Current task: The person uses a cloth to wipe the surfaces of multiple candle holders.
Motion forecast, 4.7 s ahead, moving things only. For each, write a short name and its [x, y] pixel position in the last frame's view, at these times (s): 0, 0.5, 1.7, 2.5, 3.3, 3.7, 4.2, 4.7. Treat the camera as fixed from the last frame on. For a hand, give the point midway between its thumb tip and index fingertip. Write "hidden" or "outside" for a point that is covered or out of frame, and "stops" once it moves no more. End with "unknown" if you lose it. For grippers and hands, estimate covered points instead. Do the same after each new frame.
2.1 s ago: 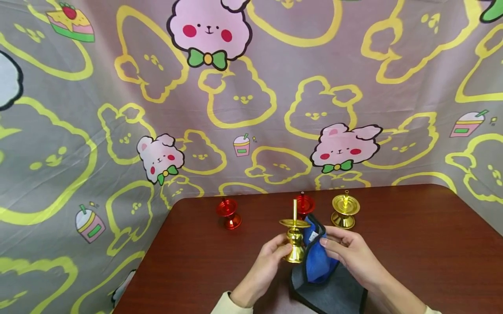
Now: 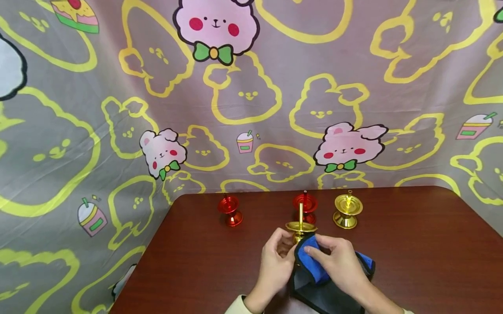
gold candle holder: [299, 235] [302, 240] [298, 233] [300, 245] [299, 241] [302, 248] [302, 247] [297, 239]

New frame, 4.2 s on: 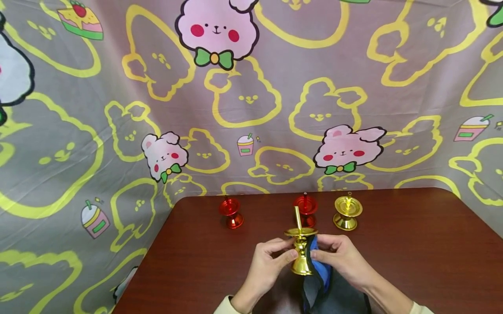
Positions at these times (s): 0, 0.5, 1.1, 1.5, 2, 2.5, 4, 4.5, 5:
gold candle holder: [302, 248] [297, 240] [296, 247] [294, 247] [295, 234] [291, 244] [285, 239] [273, 227] [270, 211]
blue and gray cloth: [327, 283] [320, 280] [320, 282] [319, 282] [316, 281] [317, 280] [316, 278] [320, 275] [324, 276]
left hand: [297, 248] [298, 248] [291, 238] [290, 242] [289, 237] [286, 236] [292, 237] [277, 223] [272, 211]
right hand: [307, 250] [301, 244] [303, 246] [299, 248] [295, 247] [299, 244] [297, 241] [309, 244] [322, 253]

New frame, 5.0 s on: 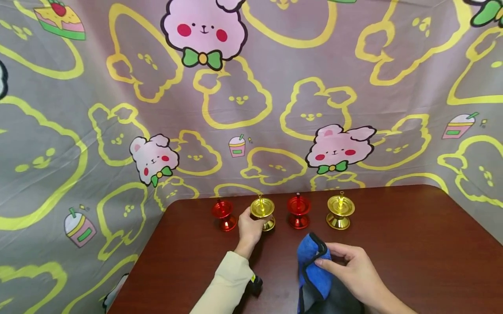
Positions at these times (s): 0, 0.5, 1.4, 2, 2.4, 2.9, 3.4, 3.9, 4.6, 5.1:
red candle holder: [298, 211] [298, 211] [298, 211] [298, 211] [300, 211] [300, 213] [300, 235] [299, 246] [300, 253] [302, 252]
blue and gray cloth: [317, 277] [324, 279] [326, 279] [331, 279] [333, 279] [337, 271] [338, 257] [328, 268] [329, 274] [326, 272]
left hand: [266, 212] [262, 209] [265, 227] [293, 216] [302, 214] [303, 217] [304, 239] [306, 252] [312, 259] [308, 255]
right hand: [315, 254] [325, 258] [329, 257] [342, 259] [347, 261] [352, 248] [350, 223] [318, 233] [310, 249] [307, 236]

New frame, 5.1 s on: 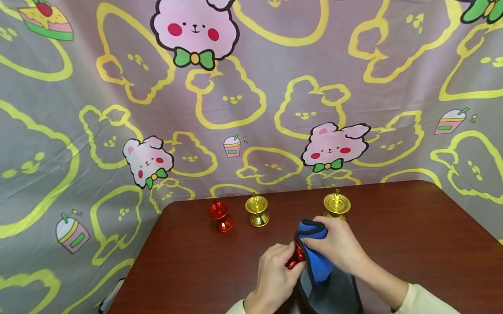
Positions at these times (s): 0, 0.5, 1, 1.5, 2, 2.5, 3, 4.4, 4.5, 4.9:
red candle holder: [298, 251] [295, 251] [294, 259] [299, 280] [298, 269] [298, 251] [295, 249] [297, 248] [296, 248] [292, 246]
blue and gray cloth: [322, 270] [319, 268] [325, 269] [327, 278] [324, 277] [321, 270] [321, 266] [320, 281] [320, 281] [317, 276]
left hand: [304, 254] [300, 250] [305, 256] [306, 277] [306, 271] [303, 258] [301, 254] [304, 257] [304, 254] [295, 254]
right hand: [303, 235] [301, 231] [305, 242] [310, 260] [306, 252] [305, 236] [307, 231] [304, 258] [304, 258] [294, 249]

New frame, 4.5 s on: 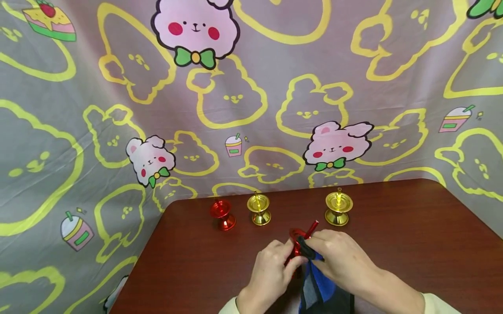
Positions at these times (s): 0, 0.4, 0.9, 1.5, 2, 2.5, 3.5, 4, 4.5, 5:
red candle holder: [297, 247] [293, 245] [288, 244] [294, 266] [291, 269] [297, 252] [286, 232] [292, 237] [300, 237] [299, 238]
blue and gray cloth: [321, 281] [318, 275] [318, 275] [320, 273] [314, 276] [310, 272] [309, 263] [309, 270] [309, 276] [305, 278]
left hand: [304, 254] [296, 253] [293, 248] [297, 263] [294, 261] [299, 246] [286, 228] [292, 233] [298, 238] [298, 236]
right hand: [305, 257] [295, 248] [300, 252] [313, 255] [301, 255] [303, 238] [312, 226] [310, 227] [308, 224] [308, 232]

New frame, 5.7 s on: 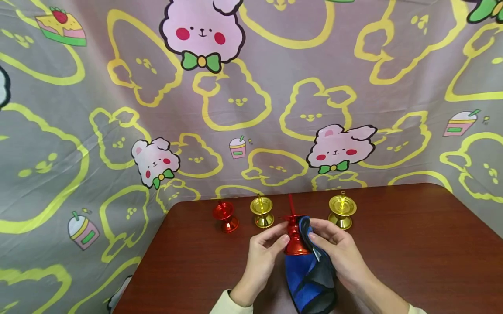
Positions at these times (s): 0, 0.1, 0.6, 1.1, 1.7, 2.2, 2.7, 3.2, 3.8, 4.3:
red candle holder: [295, 235] [295, 236] [295, 234] [298, 231] [300, 238] [307, 234] [309, 231] [307, 233] [311, 230] [311, 239]
left hand: [288, 231] [288, 231] [291, 232] [297, 231] [291, 234] [295, 241] [305, 247] [300, 249] [303, 242] [304, 253]
right hand: [306, 230] [307, 230] [306, 230] [305, 226] [300, 238] [308, 233] [311, 233] [306, 233] [310, 231] [315, 238]

